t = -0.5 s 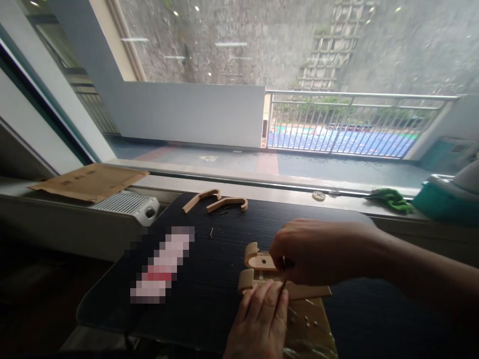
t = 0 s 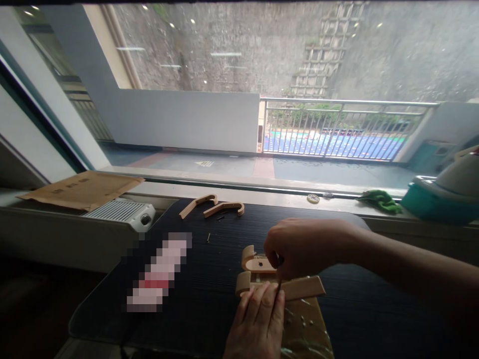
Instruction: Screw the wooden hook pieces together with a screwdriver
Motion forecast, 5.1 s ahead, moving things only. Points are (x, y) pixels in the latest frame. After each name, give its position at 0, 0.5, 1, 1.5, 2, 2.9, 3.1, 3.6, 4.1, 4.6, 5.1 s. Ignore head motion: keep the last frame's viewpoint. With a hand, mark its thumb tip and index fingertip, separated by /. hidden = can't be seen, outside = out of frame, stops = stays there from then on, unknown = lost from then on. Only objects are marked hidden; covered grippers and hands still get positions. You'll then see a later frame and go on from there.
black-handled screwdriver: (281, 272) (283, 274) (282, 273) (282, 273) (283, 277) (285, 291) (282, 289) (284, 283) (288, 281) stops
left hand: (297, 353)/(283, 293) (296, 356)/(283, 295) (300, 356)/(284, 294) outside/(283, 294) outside/(285, 295) outside/(289, 302) outside/(287, 301) outside/(285, 297) outside/(285, 297) outside/(290, 304) outside/(291, 307)
right hand: (286, 271)/(287, 279) (293, 272)/(294, 276) (295, 265)/(295, 272) (297, 264)/(295, 271) (289, 270)/(292, 271) (277, 282)/(284, 269) (278, 281)/(278, 264) (276, 270)/(281, 258) (278, 266)/(284, 256) (279, 266)/(284, 261) (280, 264)/(281, 257)

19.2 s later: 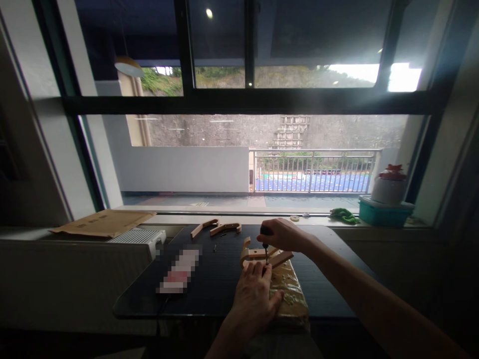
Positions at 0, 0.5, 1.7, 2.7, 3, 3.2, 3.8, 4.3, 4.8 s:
black-handled screwdriver: (266, 245) (266, 242) (268, 220) (268, 216) stops
left hand: (283, 291)/(274, 267) (282, 291)/(274, 265) (277, 250)/(274, 237) (270, 241)/(274, 241) (273, 251)/(271, 243) (276, 257)/(270, 243) (268, 244)/(271, 245) (270, 244)/(274, 243) (271, 241)/(274, 241)
right hand: (258, 238)/(266, 238) (259, 230)/(266, 234) (265, 217)/(270, 221) (265, 211)/(263, 209) (264, 210)/(262, 209) (265, 210)/(263, 209) (266, 211)/(265, 212) stops

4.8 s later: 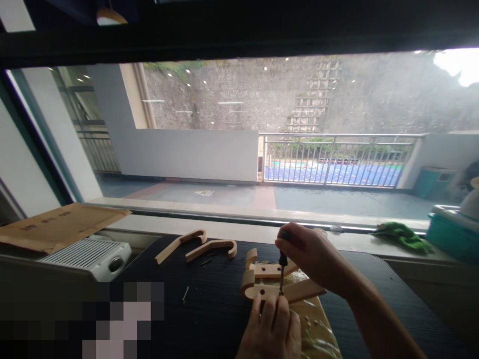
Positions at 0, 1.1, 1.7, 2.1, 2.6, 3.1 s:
left hand: (287, 317)/(294, 313) (263, 285)/(269, 266) (250, 271)/(257, 256) (277, 332)/(283, 332) (271, 320)/(276, 307) (289, 342)/(281, 312)

